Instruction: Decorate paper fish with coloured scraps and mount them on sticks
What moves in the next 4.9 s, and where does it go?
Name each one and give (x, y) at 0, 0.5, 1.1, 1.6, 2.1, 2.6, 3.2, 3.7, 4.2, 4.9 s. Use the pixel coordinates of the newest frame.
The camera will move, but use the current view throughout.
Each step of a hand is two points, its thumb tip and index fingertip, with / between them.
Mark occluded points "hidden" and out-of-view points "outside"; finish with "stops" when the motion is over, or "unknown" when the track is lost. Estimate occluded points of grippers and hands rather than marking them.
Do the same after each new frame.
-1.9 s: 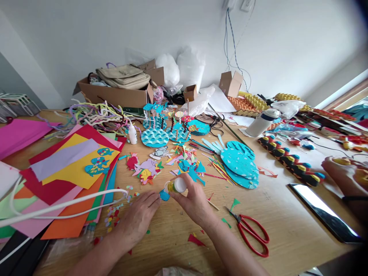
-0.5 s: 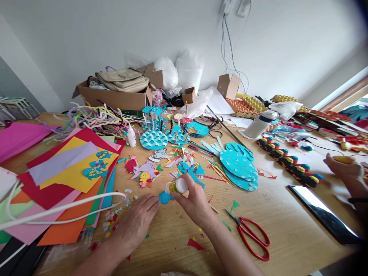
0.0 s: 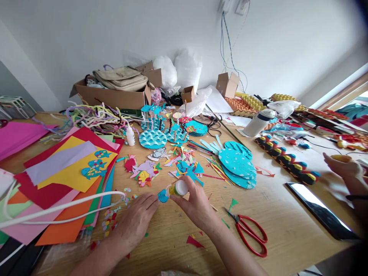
small white glue bottle with yellow label: (178, 189) (176, 193) (173, 193) (173, 192) (171, 187) (180, 190) (178, 186) (174, 191) (177, 188) (192, 182)
right hand: (171, 194)/(176, 187) (171, 198)/(176, 192) (168, 200)/(172, 193) (167, 199)/(171, 192) (167, 194)/(171, 186) (173, 197)/(177, 190) (170, 194)/(175, 186) (169, 198)/(174, 191) (169, 195)/(174, 186) (200, 180)/(194, 179)

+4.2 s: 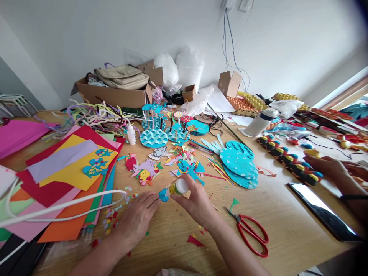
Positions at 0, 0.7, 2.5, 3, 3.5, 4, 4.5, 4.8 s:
small white glue bottle with yellow label: (178, 187) (193, 181) (201, 132) stops
right hand: (170, 195)/(175, 186) (201, 180)/(196, 179) (198, 140)/(201, 137) (218, 160)/(216, 160) (192, 202)/(189, 205) (174, 228)/(173, 232) (181, 231)/(177, 234) (181, 231)/(177, 235)

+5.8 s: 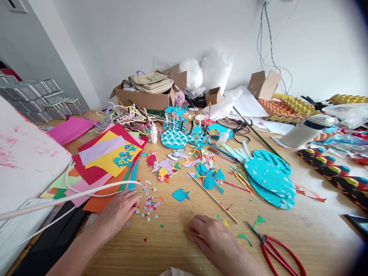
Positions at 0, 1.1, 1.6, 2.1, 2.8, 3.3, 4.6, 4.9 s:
tiny pink paper scrap: hidden (174, 198) (182, 191) hidden hidden hidden hidden hidden
left hand: (134, 204)/(134, 211) (175, 200)/(172, 201) (165, 203)/(177, 199) stops
right hand: (193, 233)/(192, 240) (177, 201)/(175, 204) (184, 191)/(183, 194) (180, 191)/(179, 193) (181, 190)/(179, 192) (181, 188)/(180, 191) (181, 189)/(180, 193) (182, 186)/(181, 190)

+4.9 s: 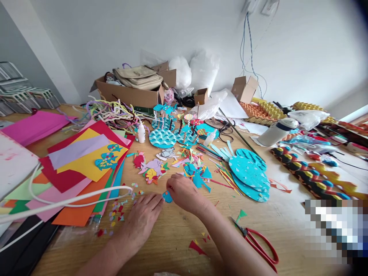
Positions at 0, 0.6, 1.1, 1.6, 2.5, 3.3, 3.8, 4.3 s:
tiny orange paper scrap: hidden hidden hidden hidden hidden (119, 212) (154, 209) (160, 203)
left hand: (154, 208)/(165, 202) (92, 220)/(103, 218) (107, 219)/(117, 215) (108, 214)/(118, 207) (109, 213)/(114, 216) (121, 213)/(116, 218) (154, 204)/(152, 204) (160, 203)/(159, 201)
right hand: (171, 187)/(170, 191) (184, 213)/(190, 218) (189, 219)/(183, 222) (191, 221)/(185, 226) (188, 222)/(183, 228) (183, 223)/(177, 228) (155, 214)/(153, 209) (164, 203)/(161, 208)

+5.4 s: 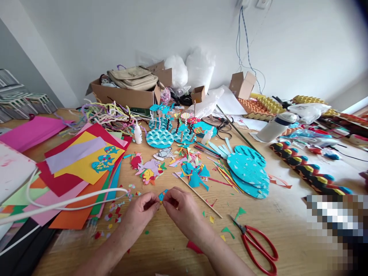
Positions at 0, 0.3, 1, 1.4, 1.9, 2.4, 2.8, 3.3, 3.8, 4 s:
left hand: (160, 204)/(160, 208) (156, 204)/(160, 206) (150, 203)/(163, 202) stops
right hand: (167, 203)/(163, 206) (172, 198)/(169, 201) (168, 195)/(166, 197) (168, 194)/(167, 197) (169, 193)/(168, 197) (170, 192)/(168, 195) (166, 193)/(166, 197) stops

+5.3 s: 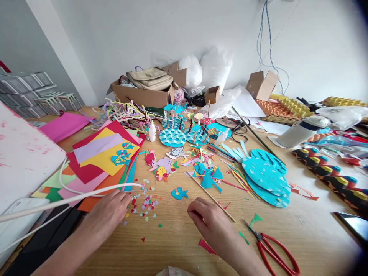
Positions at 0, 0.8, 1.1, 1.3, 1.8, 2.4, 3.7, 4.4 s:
right hand: (192, 211)/(189, 219) (191, 213)/(188, 220) (191, 213)/(188, 220) (190, 214)/(187, 221) (189, 213)/(186, 220) (171, 215)/(171, 223) (175, 216)/(171, 221) (170, 202)/(167, 205)

